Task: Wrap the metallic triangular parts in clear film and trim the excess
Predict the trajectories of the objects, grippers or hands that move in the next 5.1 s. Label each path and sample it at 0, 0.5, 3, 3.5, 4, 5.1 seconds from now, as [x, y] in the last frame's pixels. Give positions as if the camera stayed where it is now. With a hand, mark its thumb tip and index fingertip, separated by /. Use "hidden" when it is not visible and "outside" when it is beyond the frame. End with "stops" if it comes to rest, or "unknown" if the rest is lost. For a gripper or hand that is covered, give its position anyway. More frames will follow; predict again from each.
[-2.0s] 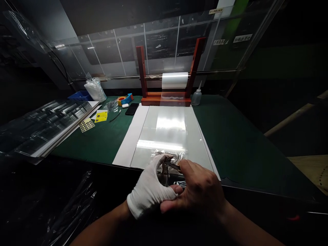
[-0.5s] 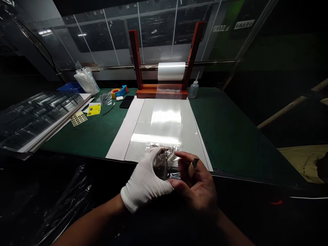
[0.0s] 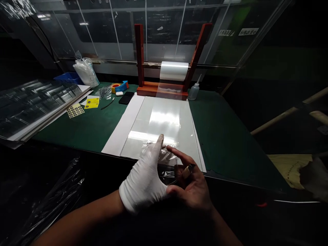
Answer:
tinted triangular part: [170, 169] [179, 174] [272, 141] [286, 166] [249, 180] [200, 182]
wood-handled trimming knife: [188, 172] [208, 171] hidden hidden hidden [213, 183]
red air blow gun: [262, 204] [262, 204] hidden outside outside hidden
left hand: [182, 189]/[162, 134] [173, 218]/[158, 137] [268, 168]/[269, 125] [263, 184]/[280, 119] [244, 203]/[235, 139] [167, 163]/[157, 130]
right hand: [167, 189]/[173, 151] [205, 188]/[200, 153] unknown

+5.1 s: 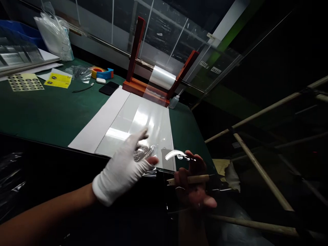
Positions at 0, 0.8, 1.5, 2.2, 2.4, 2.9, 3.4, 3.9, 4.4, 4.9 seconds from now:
tinted triangular part: [182, 179] [153, 127] [145, 129] stops
tinted triangular part: [143, 154] [137, 152] [136, 152] [139, 153] [139, 153] [139, 153] [139, 153] [139, 153] [137, 160] [124, 174]
wood-handled trimming knife: [192, 180] [159, 113] [150, 125] [142, 136] [137, 136] [157, 144] [162, 164] [149, 167] [159, 156] [139, 142]
left hand: [162, 163]/[150, 130] [127, 153]/[128, 144] [122, 158]/[123, 150] [129, 141]/[132, 130] [129, 141]/[132, 130] [128, 142]/[133, 129] [129, 142]/[128, 129] [130, 158]/[129, 167] [127, 167]/[122, 173] [117, 177]/[112, 184]
right hand: [212, 203]/[195, 155] [148, 117]/[159, 121] [136, 121]/[148, 124] [143, 136]/[141, 136] [138, 136]/[138, 137] [160, 144]/[159, 146] [151, 160]/[158, 170] [144, 164]/[145, 158] [151, 152]/[151, 148] [135, 142]/[132, 139]

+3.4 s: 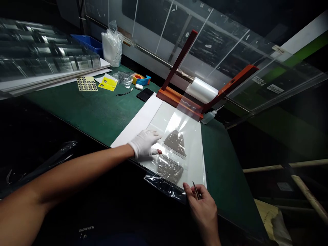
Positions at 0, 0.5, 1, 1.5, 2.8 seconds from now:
tinted triangular part: [170, 169] [170, 169] [165, 175] [152, 187] [153, 173]
wood-handled trimming knife: [196, 191] [181, 190] [193, 180] [172, 158] [173, 201]
left hand: [162, 154]/[162, 140] [164, 174]/[158, 182] [159, 184]/[151, 186] [150, 192]/[142, 196] [143, 191]/[144, 185]
right hand: [184, 183]/[189, 196] [176, 184]/[176, 177] [186, 173]/[183, 166] [167, 157]/[164, 151] [157, 190]/[154, 192]

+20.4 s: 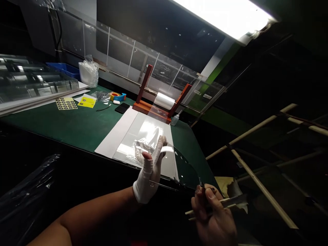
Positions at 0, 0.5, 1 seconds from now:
wood-handled trimming knife: [225, 203] [216, 199] [220, 201]
left hand: [157, 151]/[172, 143] [148, 150]/[167, 142] [150, 160]/[162, 145]
right hand: [207, 187]/[202, 190] [202, 181]/[203, 175] [203, 182]/[207, 173]

